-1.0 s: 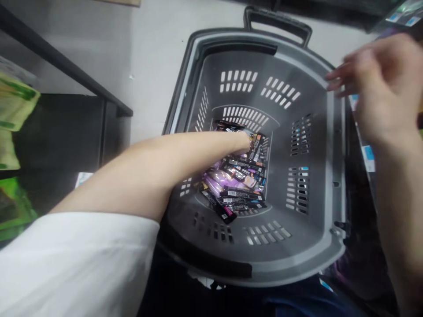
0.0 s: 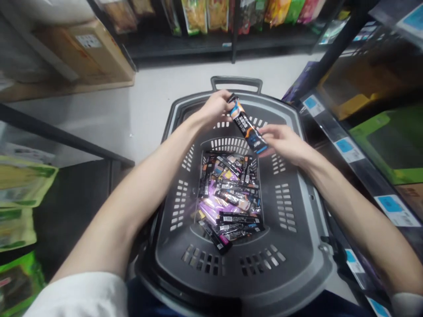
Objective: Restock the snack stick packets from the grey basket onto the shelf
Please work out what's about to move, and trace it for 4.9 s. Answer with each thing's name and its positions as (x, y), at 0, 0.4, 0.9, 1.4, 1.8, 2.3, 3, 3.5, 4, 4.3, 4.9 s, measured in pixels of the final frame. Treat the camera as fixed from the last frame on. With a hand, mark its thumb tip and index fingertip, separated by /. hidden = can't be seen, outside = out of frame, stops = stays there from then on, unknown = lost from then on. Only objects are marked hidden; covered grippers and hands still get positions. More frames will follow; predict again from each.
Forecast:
black and blue stick packet: (247, 126) (267, 105) (273, 138) (266, 124) (268, 126) (267, 124) (266, 125) (267, 122) (267, 121) (275, 115) (280, 92)
left hand: (237, 106)/(235, 103) (254, 103)/(250, 108) (275, 107)/(272, 134) (266, 116)/(259, 120) (264, 117)/(260, 123) (261, 118)/(258, 123) (261, 118)/(258, 124) (274, 117)/(263, 120) (269, 122)/(274, 119) (267, 117)/(267, 112) (262, 96)/(254, 95)
right hand: (254, 137)/(253, 136) (303, 90)/(288, 104) (291, 100)/(294, 120) (269, 117)/(273, 126) (272, 120)/(276, 129) (273, 120)/(274, 126) (270, 118)/(274, 126) (268, 116)/(273, 126) (266, 116)/(279, 117) (272, 112)/(281, 120) (289, 99)/(290, 110)

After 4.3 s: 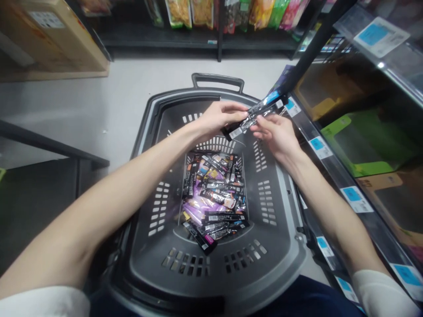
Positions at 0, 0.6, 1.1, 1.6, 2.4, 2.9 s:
black and blue stick packet: (255, 115) (259, 93) (256, 95) (253, 96) (257, 110) (248, 122)
left hand: (247, 117)/(247, 112) (242, 96)/(234, 94) (244, 101)/(234, 94) (243, 104)/(234, 96) (235, 82)/(242, 93) (235, 113)/(235, 109)
right hand: (252, 112)/(261, 120) (267, 99)/(269, 110) (270, 102)/(274, 108) (268, 104)/(271, 109) (269, 103)/(271, 110) (244, 160)/(243, 165)

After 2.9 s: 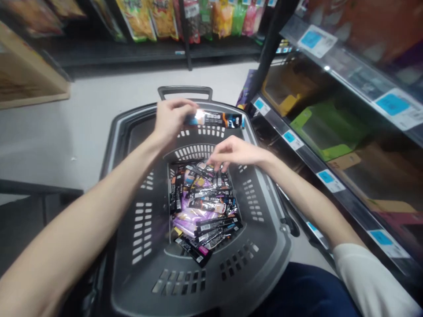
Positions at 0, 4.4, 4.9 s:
light purple stick packet: hidden (181, 203) (206, 146)
left hand: (200, 111)/(199, 108) (194, 133)/(202, 134) (219, 146)/(215, 147)
right hand: (208, 152)/(212, 159) (194, 200)/(190, 205) (221, 138)/(220, 141)

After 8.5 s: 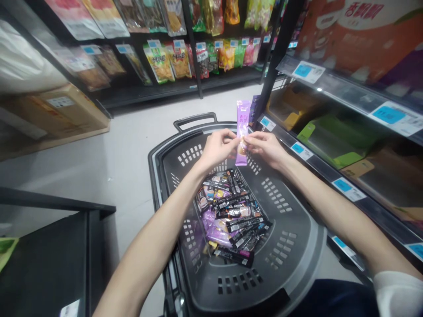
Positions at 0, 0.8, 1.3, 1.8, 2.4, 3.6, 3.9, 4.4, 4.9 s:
light purple stick packet: (243, 133) (242, 131) (247, 131) (247, 134) (253, 131) stops
left hand: (245, 139)/(239, 142) (243, 136)/(238, 140) (240, 139)/(241, 147) (242, 141)/(243, 145) (231, 128)/(228, 125) (224, 125)/(225, 127) (224, 126)/(225, 126) (230, 133)/(228, 129) (231, 137)/(228, 129)
right hand: (243, 140)/(245, 140) (244, 144)/(246, 140) (240, 145)/(249, 138) (242, 140)/(249, 141) (247, 133)/(249, 132) (246, 136)/(247, 134) (247, 135)/(248, 134) (248, 133)/(252, 130) (248, 135)/(252, 131)

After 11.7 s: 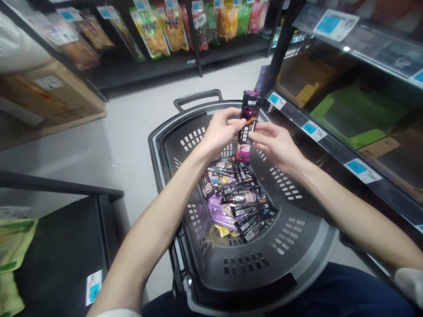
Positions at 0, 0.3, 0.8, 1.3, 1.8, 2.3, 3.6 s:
black and magenta stick packet: (247, 127) (256, 119) (251, 118) (257, 116) (259, 116) (256, 117) (256, 111)
left hand: (248, 120)/(250, 116) (256, 126)/(251, 123) (251, 127)/(247, 123) (255, 123)/(251, 122) (254, 127)/(253, 123) (252, 130)/(249, 123) (261, 122)/(249, 116)
right hand: (246, 134)/(252, 128) (251, 125)/(259, 126) (255, 125)/(259, 120) (261, 124)/(275, 127) (261, 122)/(275, 126) (260, 123)/(270, 126) (253, 126)/(254, 122)

